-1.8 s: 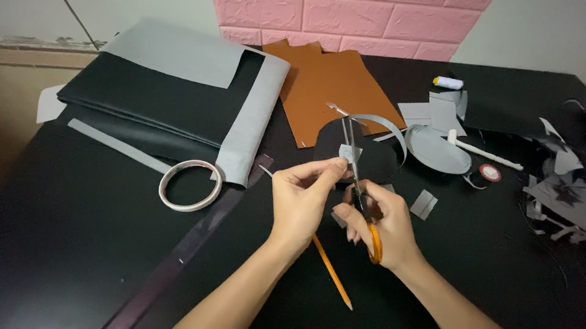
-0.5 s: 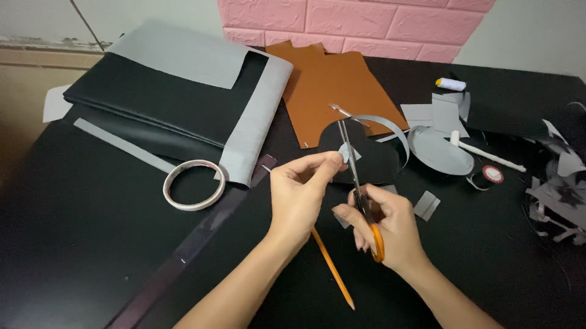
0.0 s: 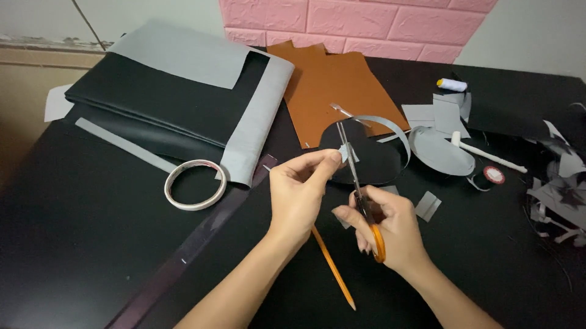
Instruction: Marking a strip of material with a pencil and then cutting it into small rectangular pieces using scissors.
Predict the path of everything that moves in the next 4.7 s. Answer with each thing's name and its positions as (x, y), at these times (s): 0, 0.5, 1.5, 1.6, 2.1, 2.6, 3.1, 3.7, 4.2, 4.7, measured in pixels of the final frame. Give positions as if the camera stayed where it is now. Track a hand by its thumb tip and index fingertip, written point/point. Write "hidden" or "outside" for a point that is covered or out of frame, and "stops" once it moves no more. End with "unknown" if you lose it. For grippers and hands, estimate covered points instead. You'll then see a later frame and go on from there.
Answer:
left hand: (343, 156)/(342, 147) (332, 150)/(337, 149) (336, 155)/(342, 160) (343, 158)/(349, 165) (346, 161)/(351, 165) (342, 159)/(346, 164) (341, 156)/(346, 162) (341, 155)/(344, 155) (343, 162)/(347, 170) (345, 158)/(349, 164)

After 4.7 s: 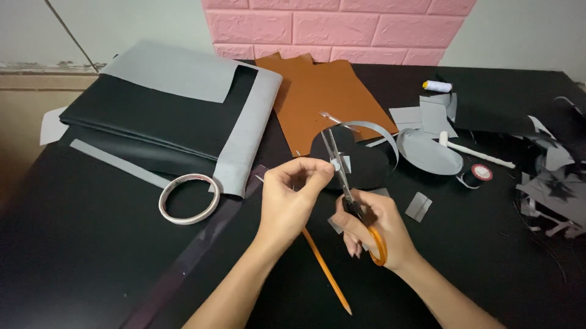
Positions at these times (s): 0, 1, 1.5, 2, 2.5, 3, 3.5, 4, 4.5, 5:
small gray piece of material: (336, 164) (335, 164) (335, 165) (337, 170) (338, 171) (333, 176) (335, 171) stops

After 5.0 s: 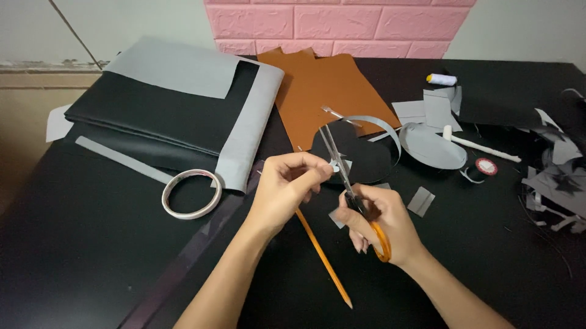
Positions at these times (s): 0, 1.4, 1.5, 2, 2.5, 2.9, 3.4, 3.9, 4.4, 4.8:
orange-handled scissors: (352, 194) (438, 229) (436, 230) (437, 230) (424, 218) (356, 176) (346, 191) stops
small gray piece of material: (339, 218) (339, 218) (339, 218) (339, 218) (334, 222) (320, 155) (325, 161) stops
left hand: (328, 171)/(333, 169) (253, 225)/(247, 234) (248, 232)/(252, 237) (273, 210)/(276, 204) (337, 224)/(337, 205) (320, 156)/(317, 151) (322, 160)/(323, 152) (327, 161)/(320, 151) stops
right hand: (332, 209)/(339, 219) (416, 229)/(412, 241) (415, 232)/(412, 244) (413, 226)/(416, 251) (400, 218)/(407, 243) (334, 182)/(338, 182) (327, 209)/(329, 204) (326, 211)/(330, 204) (327, 210)/(335, 210) (327, 213)/(337, 214)

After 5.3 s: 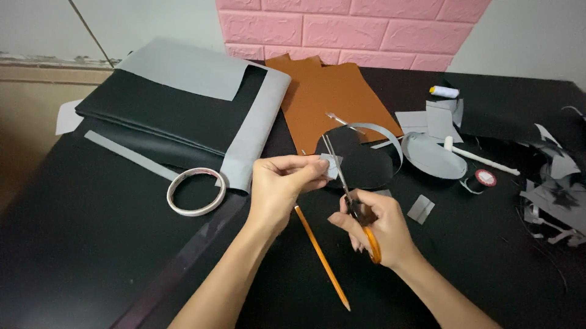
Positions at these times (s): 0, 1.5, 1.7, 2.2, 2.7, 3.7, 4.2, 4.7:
left hand: (329, 165)/(325, 157) (324, 167)/(320, 154) (313, 150)/(312, 145) (330, 163)/(326, 158) (339, 171)/(334, 164) (329, 167)/(322, 152) (324, 161)/(306, 136) (330, 163)/(315, 147)

